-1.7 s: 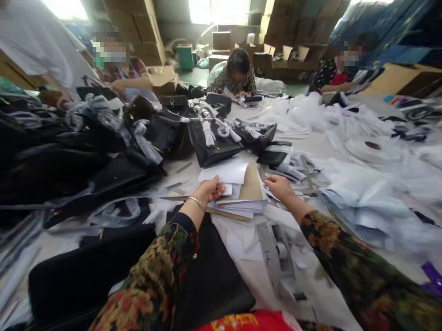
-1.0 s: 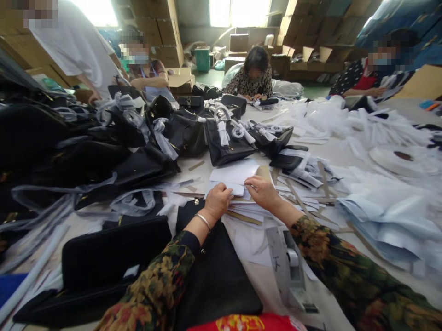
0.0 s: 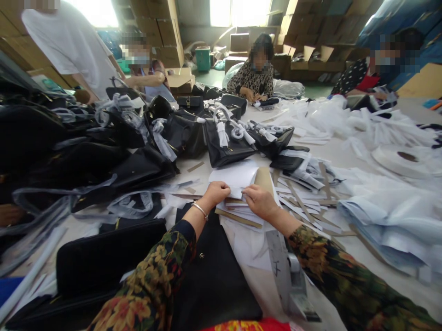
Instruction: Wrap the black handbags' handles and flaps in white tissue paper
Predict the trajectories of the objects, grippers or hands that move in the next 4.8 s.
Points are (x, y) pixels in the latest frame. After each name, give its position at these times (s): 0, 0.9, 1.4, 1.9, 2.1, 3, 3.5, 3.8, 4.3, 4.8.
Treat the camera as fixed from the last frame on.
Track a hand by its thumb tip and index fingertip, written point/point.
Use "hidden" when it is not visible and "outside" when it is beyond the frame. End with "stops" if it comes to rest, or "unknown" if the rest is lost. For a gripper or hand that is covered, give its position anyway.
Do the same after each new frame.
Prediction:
white tissue paper sheet: (233, 177) (232, 177) (230, 178) (223, 199) (220, 209) (197, 290) (197, 281) (199, 267) (204, 269) (204, 272)
left hand: (227, 190)/(230, 193) (228, 185)/(230, 182) (223, 184)/(225, 185) unknown
right hand: (246, 195)/(241, 194) (236, 199)/(232, 195) (239, 200)/(238, 199) (239, 203)/(240, 200) (245, 200)/(246, 200) (229, 308)/(216, 274) (204, 291)/(203, 270) (209, 281)/(209, 281) (207, 269)/(210, 265) (200, 264)/(199, 242)

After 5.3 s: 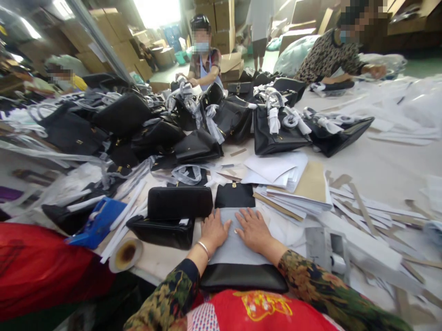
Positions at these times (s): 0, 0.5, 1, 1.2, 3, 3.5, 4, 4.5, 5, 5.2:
white tissue paper sheet: (238, 236) (238, 237) (239, 235) (234, 233) (240, 229) (232, 221) (238, 234) (236, 242) (236, 245) (228, 236)
rolled white paper strip: hidden hidden hidden hidden hidden hidden (266, 204) (224, 210) (230, 210) (228, 211)
left hand: (229, 221)/(218, 209) (240, 233)/(238, 218) (247, 246)/(241, 216) (246, 246)/(241, 215) (250, 251)/(246, 219) (237, 233)/(241, 218) (249, 258)/(243, 221) (249, 254)/(244, 219) (232, 227)/(232, 215) (207, 213)/(205, 188)

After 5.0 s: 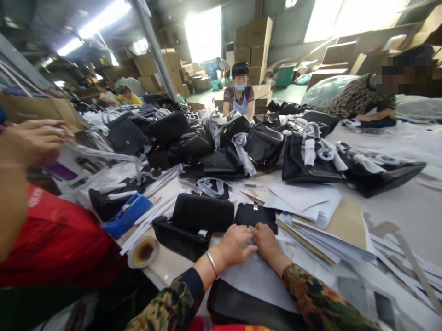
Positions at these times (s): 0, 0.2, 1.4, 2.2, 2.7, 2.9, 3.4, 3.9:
white tissue paper sheet: (257, 271) (247, 258) (257, 267) (260, 265) (261, 266) (260, 264) stops
rolled white paper strip: (253, 230) (249, 231) hidden (258, 230) (259, 231) (260, 231) (268, 231) (264, 230)
left hand: (257, 249)/(257, 236) (232, 228)/(233, 202) unknown
right hand: (252, 231)/(250, 228) (253, 232)/(249, 229) (256, 230)/(254, 228) (275, 234)/(273, 231) (273, 233)/(267, 231) (281, 237)/(277, 228) (286, 252)/(285, 246) unknown

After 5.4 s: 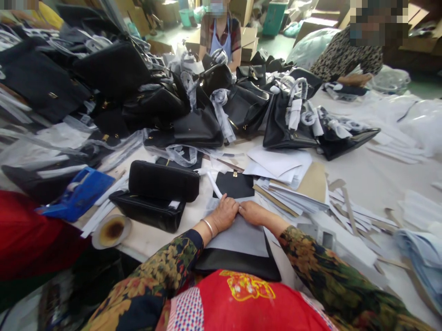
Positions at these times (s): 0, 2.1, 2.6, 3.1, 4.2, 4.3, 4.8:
rolled white paper strip: (218, 191) hidden (232, 164) (227, 193) (236, 196) stops
left hand: (235, 212)/(238, 208) (239, 211)/(241, 206) (240, 211)/(238, 205) (240, 211)/(236, 203) (234, 210)/(236, 197) (234, 209)/(236, 197) (236, 212)/(238, 200)

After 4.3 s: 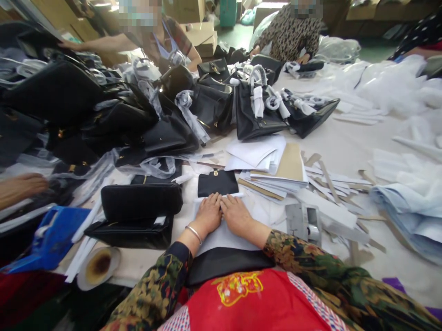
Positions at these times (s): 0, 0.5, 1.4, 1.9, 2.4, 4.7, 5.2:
black handbag with gold clasp: (224, 234) (224, 234) (224, 235) (222, 244) (220, 245) (218, 256) (218, 218)
white tissue paper sheet: (222, 227) (211, 232) (202, 241) (201, 255) (184, 264) outside hidden
left hand: (221, 210)/(221, 197) (223, 212)/(223, 200) (222, 214)/(222, 200) (224, 218)/(224, 208) (209, 215)/(212, 216) (216, 295)/(217, 269) unknown
right hand: (224, 212)/(219, 202) (225, 216)/(221, 205) (212, 180)/(214, 168) (221, 211)/(220, 208) (226, 221)/(223, 218) (220, 223)/(226, 226) (216, 223)/(219, 221)

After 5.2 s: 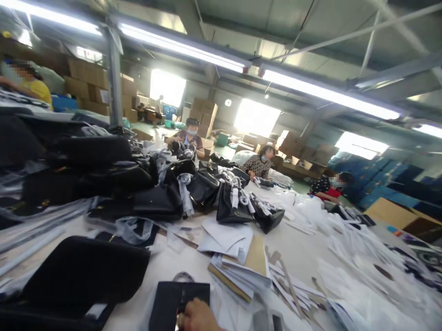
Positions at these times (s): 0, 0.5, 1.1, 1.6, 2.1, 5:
black handbag with gold clasp: (182, 317) outside outside outside outside outside
white tissue paper sheet: (207, 324) (207, 324) outside (232, 320) (233, 314) outside
right hand: outside/(178, 328) outside/(180, 330) outside outside/(214, 327) outside/(214, 322) (215, 311)/(214, 303)

